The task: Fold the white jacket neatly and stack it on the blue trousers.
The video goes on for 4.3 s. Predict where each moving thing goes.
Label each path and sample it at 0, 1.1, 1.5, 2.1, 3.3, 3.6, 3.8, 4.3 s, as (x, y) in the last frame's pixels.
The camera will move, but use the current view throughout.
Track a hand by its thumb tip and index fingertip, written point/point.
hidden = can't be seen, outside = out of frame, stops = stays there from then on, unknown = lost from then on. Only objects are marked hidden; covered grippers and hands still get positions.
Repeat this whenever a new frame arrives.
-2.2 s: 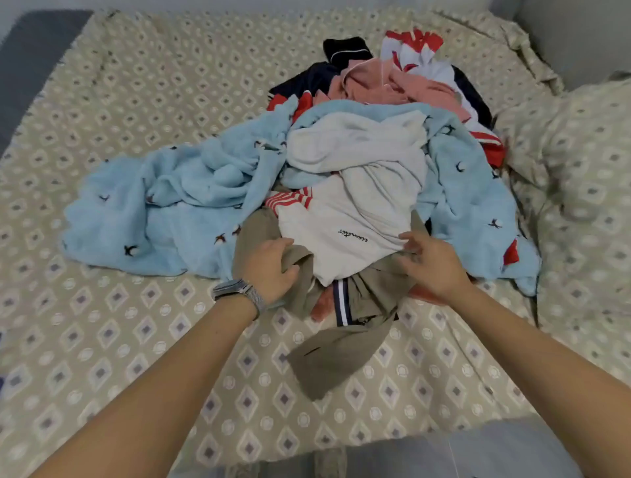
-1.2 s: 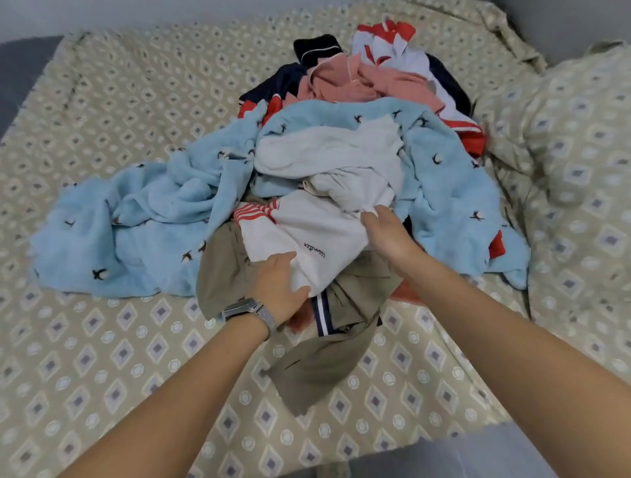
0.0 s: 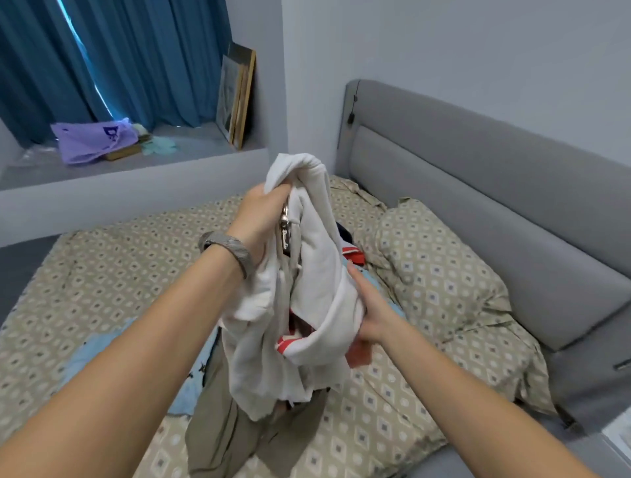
white hooded jacket with red stripes: (296, 291) (365, 360) (359, 372) (366, 374) (412, 365) (408, 357) (398, 343) (409, 370)
left hand: (291, 186)/(300, 191) (328, 353)/(323, 353) (321, 368)/(318, 370) (341, 384)/(322, 375) (414, 318)/(413, 325) (424, 294)/(426, 298) (434, 292)/(429, 292) (392, 352)/(381, 346)
right hand: (340, 263)/(323, 281) (389, 317)/(385, 304) (376, 338)/(373, 320) (373, 399)/(387, 413) (450, 337)/(442, 335) (413, 389)/(405, 364) (409, 338)/(403, 338) (440, 311)/(445, 310)

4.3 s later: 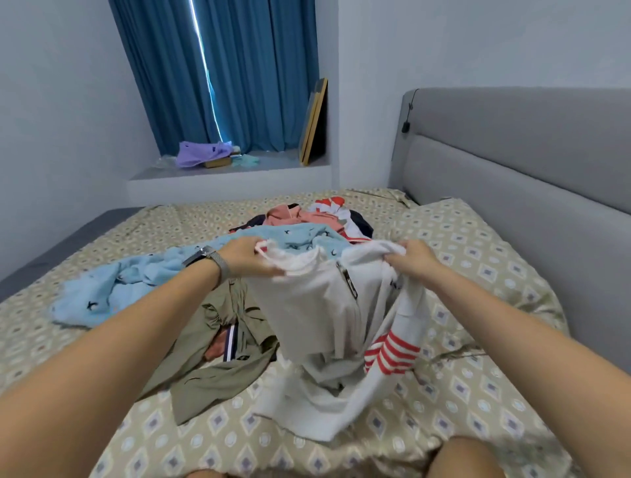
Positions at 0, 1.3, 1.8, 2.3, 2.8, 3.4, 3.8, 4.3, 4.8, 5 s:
white hooded jacket with red stripes: (335, 330) (300, 287) (301, 298) (310, 313) (313, 337) (316, 361) (313, 369) (313, 376) stops
left hand: (285, 268)/(275, 260) (178, 115)/(190, 117) (245, 235)/(246, 237) (290, 271)/(275, 255) (281, 289)/(279, 274) (319, 374)/(312, 355) (300, 421)/(292, 396) (278, 461)/(237, 459) (276, 457)/(270, 459) (271, 461)/(267, 453)
right hand: (383, 256)/(392, 258) (397, 132)/(399, 131) (347, 224)/(351, 228) (342, 251)/(343, 248) (344, 274)/(346, 274) (366, 335)/(383, 318) (373, 402)/(394, 376) (395, 410)/(397, 406) (381, 425)/(394, 427) (384, 425)/(391, 421)

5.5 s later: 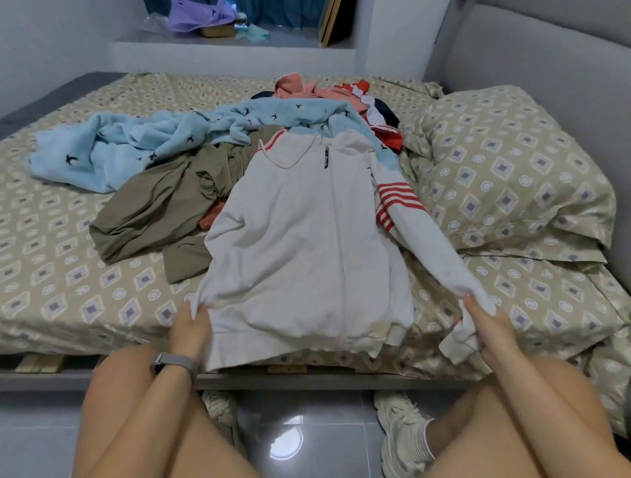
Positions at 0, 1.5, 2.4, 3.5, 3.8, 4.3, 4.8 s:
white hooded jacket with red stripes: (311, 251) (321, 250) (326, 250) (311, 239) (301, 232) (313, 235) (310, 237)
left hand: (204, 303)/(207, 303) (270, 308)/(248, 306) (232, 310)/(231, 317) (315, 254)/(322, 260) (315, 249)/(327, 253) (295, 235)/(302, 237) (284, 256)/(287, 246)
right hand: (466, 292)/(469, 303) (402, 309)/(414, 311) (431, 317)/(441, 304) (354, 229)/(353, 206) (316, 249)/(309, 238) (347, 189)/(338, 179) (364, 165)/(362, 166)

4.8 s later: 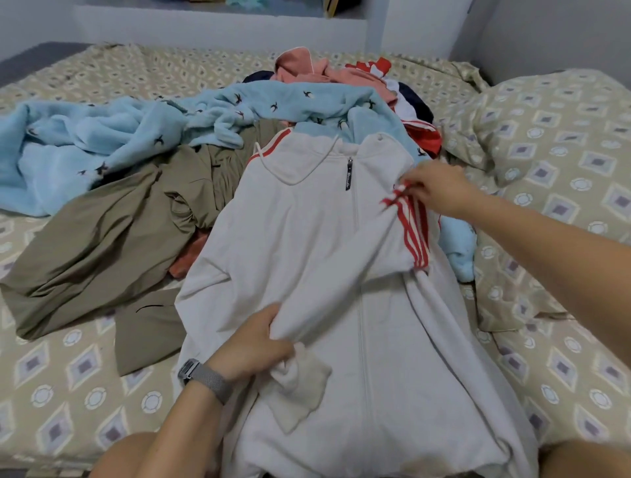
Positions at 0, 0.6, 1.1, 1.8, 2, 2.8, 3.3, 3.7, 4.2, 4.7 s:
white hooded jacket with red stripes: (330, 301) (331, 303) (328, 315) (329, 310) (327, 308) (326, 319) (323, 321) (318, 320) (306, 316) (277, 320)
left hand: (294, 345)/(297, 318) (254, 338)/(270, 318) (194, 396)/(199, 398) (254, 303)/(239, 328) (230, 299)/(222, 313) (203, 411)/(235, 387) (278, 412)/(283, 350) (195, 348)/(177, 353) (134, 270)/(151, 275) outside/(11, 195)
right hand: (407, 188)/(401, 188) (390, 227)/(362, 200) (381, 244)/(359, 206) (378, 219)/(375, 224) (373, 210)/(370, 209) (388, 296)/(350, 290) (346, 328)/(343, 282) (331, 294)/(333, 282) (238, 253)/(230, 237) (209, 196)/(212, 218)

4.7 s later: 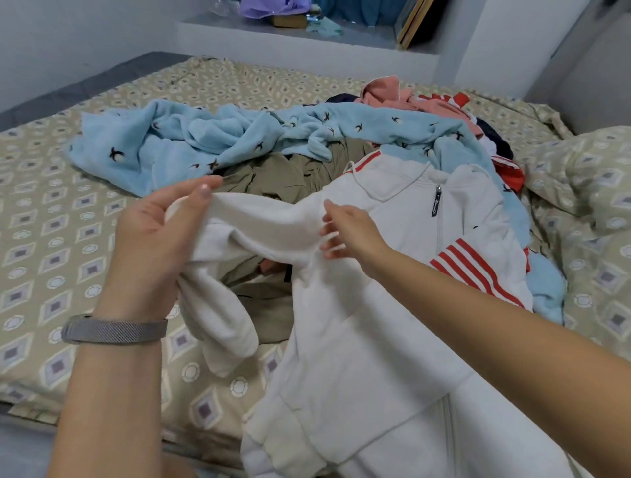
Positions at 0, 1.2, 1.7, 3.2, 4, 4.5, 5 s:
white hooded jacket with red stripes: (394, 330) (406, 311) (407, 310) (401, 314) (414, 312) (419, 326) (428, 324)
left hand: (205, 184)/(219, 180) (337, 255)/(344, 265) (309, 237)/(291, 229) (285, 230)/(290, 235) (365, 254)/(372, 247) (364, 268)/(364, 243) (372, 256)/(393, 262)
right hand: (325, 203)/(321, 223) (318, 206)/(322, 216) (340, 197)/(349, 197) (411, 244)/(398, 257) (406, 303)/(397, 304) (452, 305)/(438, 316) (422, 369)/(407, 347)

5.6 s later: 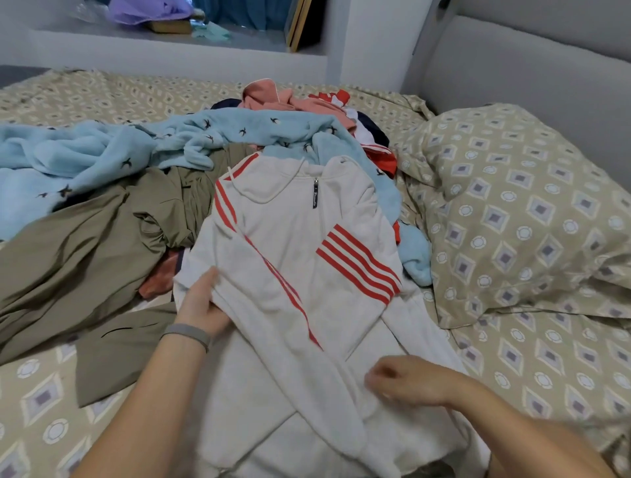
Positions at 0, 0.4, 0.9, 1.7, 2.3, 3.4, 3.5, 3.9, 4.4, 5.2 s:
white hooded jacket with red stripes: (301, 306) (299, 314) (307, 312) (313, 312) (315, 319) (310, 264) (310, 264) (312, 257) (306, 253) (310, 233)
left hand: (224, 264)/(240, 265) (249, 302)/(257, 300) (243, 319)/(234, 324) (255, 344)/(228, 355) (254, 381)/(236, 389) (275, 143)/(262, 163) (279, 149)/(270, 172) (282, 133)/(274, 151) (262, 154)/(256, 154) (275, 131)/(273, 114)
right hand: (361, 374)/(370, 383) (317, 345)/(333, 353) (369, 299)/(369, 310) (383, 247)/(379, 246) (397, 257)/(405, 248) (352, 152)/(347, 175) (343, 156)/(334, 183) (322, 156)/(320, 162) (339, 131)/(336, 152) (339, 146)/(337, 127)

